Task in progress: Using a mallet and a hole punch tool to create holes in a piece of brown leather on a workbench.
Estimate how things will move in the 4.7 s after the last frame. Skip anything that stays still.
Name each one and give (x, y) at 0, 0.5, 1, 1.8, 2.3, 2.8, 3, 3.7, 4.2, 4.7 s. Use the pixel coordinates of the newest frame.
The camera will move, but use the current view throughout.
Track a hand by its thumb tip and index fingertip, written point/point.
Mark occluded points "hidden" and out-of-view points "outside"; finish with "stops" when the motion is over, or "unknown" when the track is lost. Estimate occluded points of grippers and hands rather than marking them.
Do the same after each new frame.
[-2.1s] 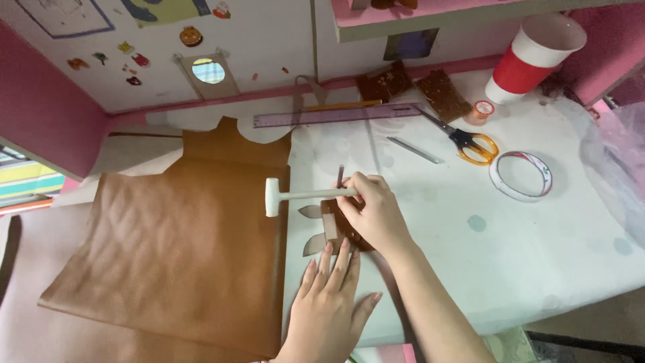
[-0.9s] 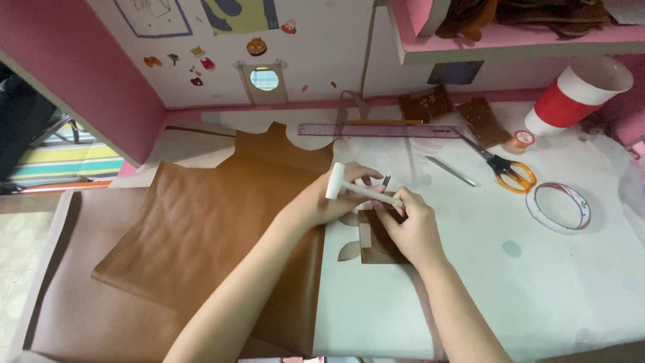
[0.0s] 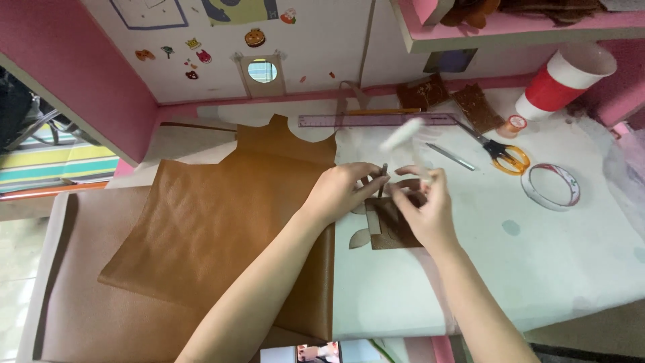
white mallet: (415, 154) (467, 190) (448, 202) (411, 209) (422, 212) (475, 213) (437, 205) (400, 204) (443, 209) (409, 203)
left hand: (383, 182)/(381, 175) (390, 189)/(384, 192) (390, 190)/(386, 191) (386, 190)/(385, 192) (387, 193)/(385, 193) (386, 192)/(382, 194) (385, 194)/(383, 193) (387, 195)/(379, 195) stops
right hand: (396, 187)/(422, 191) (477, 240)/(449, 273) (458, 258)/(441, 292) (430, 255)/(424, 294) (431, 272)/(422, 306) (442, 263)/(428, 298) (434, 257)/(417, 293) (402, 249)/(394, 287) (425, 275)/(411, 309) (410, 253)/(404, 289)

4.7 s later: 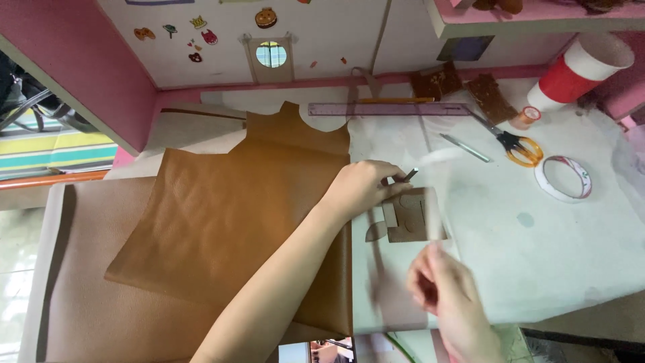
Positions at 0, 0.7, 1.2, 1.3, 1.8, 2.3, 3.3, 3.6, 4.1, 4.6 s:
white mallet: (433, 194) (470, 185) (429, 195) (457, 187) (534, 189) (428, 197) (497, 200) (482, 200) (478, 205) (463, 231)
left hand: (407, 187)/(397, 190) (409, 184)/(400, 185) (409, 183)/(393, 190) (410, 184)/(391, 194) (410, 187)/(396, 190) (410, 185)/(401, 184) (413, 178)/(406, 178) (412, 175)/(414, 168) (415, 178)/(419, 166) (415, 182)/(416, 173)
right hand: (435, 245)/(428, 281) (451, 247)/(446, 286) (434, 240)/(428, 280) (454, 253)/(448, 294) (503, 265)/(483, 298) (435, 244)/(436, 282) (488, 240)/(470, 229) (488, 241)/(463, 233) (496, 235)/(466, 235) (550, 277)/(534, 244)

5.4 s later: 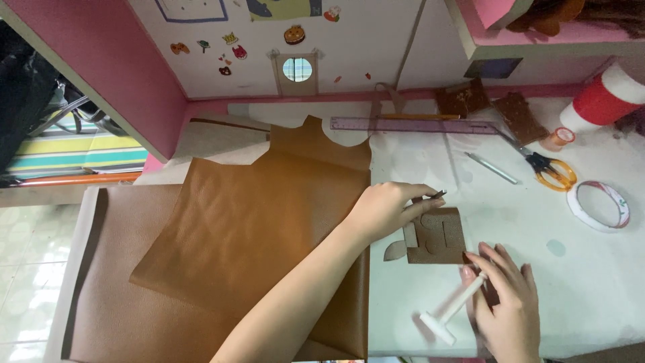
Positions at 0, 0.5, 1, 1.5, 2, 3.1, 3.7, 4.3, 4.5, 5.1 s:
white mallet: (459, 302) (476, 346) (438, 353) outside (562, 250) (533, 205) (568, 210) (525, 210) (491, 217) (486, 226)
left hand: (437, 204)/(435, 204) (438, 205)/(438, 206) (442, 210)/(438, 211) (439, 205)/(436, 202) (435, 201)/(410, 213) (435, 201)/(419, 214) (435, 201)/(418, 212) (434, 201)/(411, 214) (433, 201)/(412, 213) (433, 198)/(406, 209)
right hand: (466, 275)/(468, 259) (471, 307)/(445, 301) (432, 306)/(425, 294) (489, 325)/(466, 313) (541, 272)/(518, 260) (532, 253)/(528, 238) (556, 254)/(551, 232) (519, 253)/(505, 242) (497, 256)/(484, 250) (492, 260)/(480, 250)

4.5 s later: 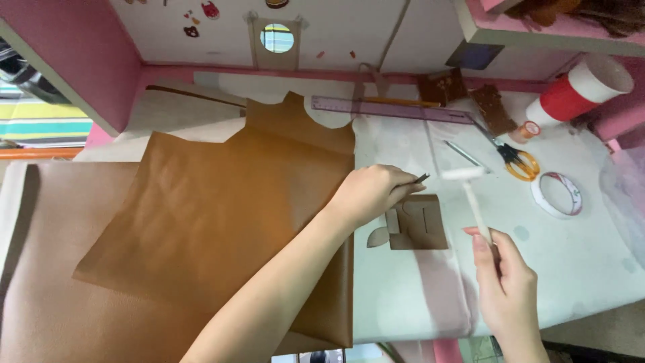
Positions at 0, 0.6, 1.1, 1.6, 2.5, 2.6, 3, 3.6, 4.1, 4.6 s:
white mallet: (475, 205) (466, 213) (470, 218) (471, 218) (462, 219) (454, 217) (502, 206) (513, 209) (497, 204) (462, 206)
left hand: (420, 187)/(397, 200) (420, 185)/(392, 196) (419, 185)/(394, 195) (421, 181)/(417, 182) (420, 180)/(420, 178) (419, 181)/(417, 181) (418, 185)/(411, 193) (421, 186)/(411, 196) (420, 187)/(406, 201) (423, 191)/(412, 201)
right hand: (480, 242)/(465, 237) (471, 245)/(458, 236) (474, 250)/(464, 236) (476, 251)/(465, 236) (482, 252)/(466, 235) (476, 251)/(459, 235) (495, 249)/(493, 244) (519, 262)/(523, 233) (497, 253)/(503, 229) (475, 244)/(462, 246)

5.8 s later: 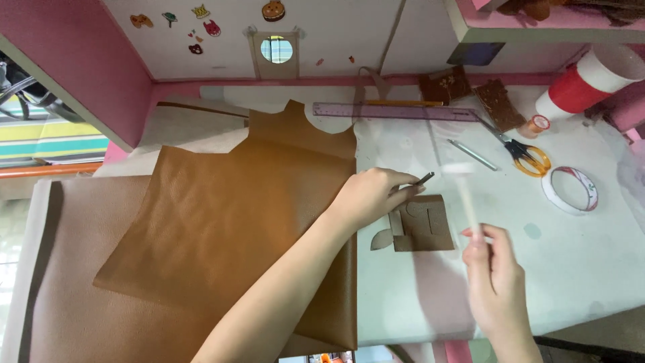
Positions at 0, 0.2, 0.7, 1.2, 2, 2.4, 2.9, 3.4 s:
white mallet: (468, 202) (539, 205) (478, 198) (484, 199) (478, 196) (342, 296) (556, 225) (373, 259)
right hand: (476, 241)/(465, 237) (534, 252)/(514, 250) (492, 241)/(479, 235) (499, 243)/(482, 239) (498, 250)/(490, 243) (390, 314)/(382, 322) (537, 275)/(515, 267) (419, 313)/(421, 317)

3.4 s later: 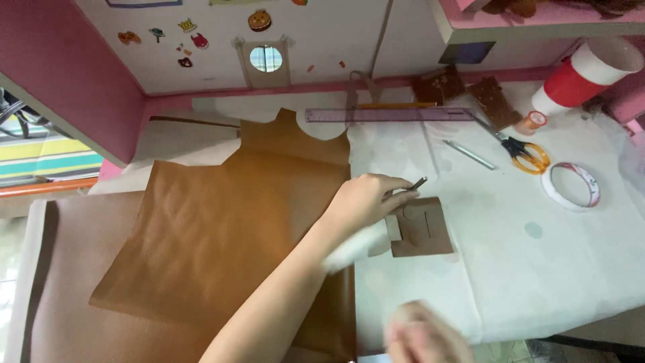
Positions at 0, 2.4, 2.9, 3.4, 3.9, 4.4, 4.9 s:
white mallet: (371, 267) hidden hidden (453, 232) (446, 201) (542, 232) (463, 215)
left hand: (415, 195)/(406, 204) (412, 198)/(416, 193) (411, 195)/(410, 197) stops

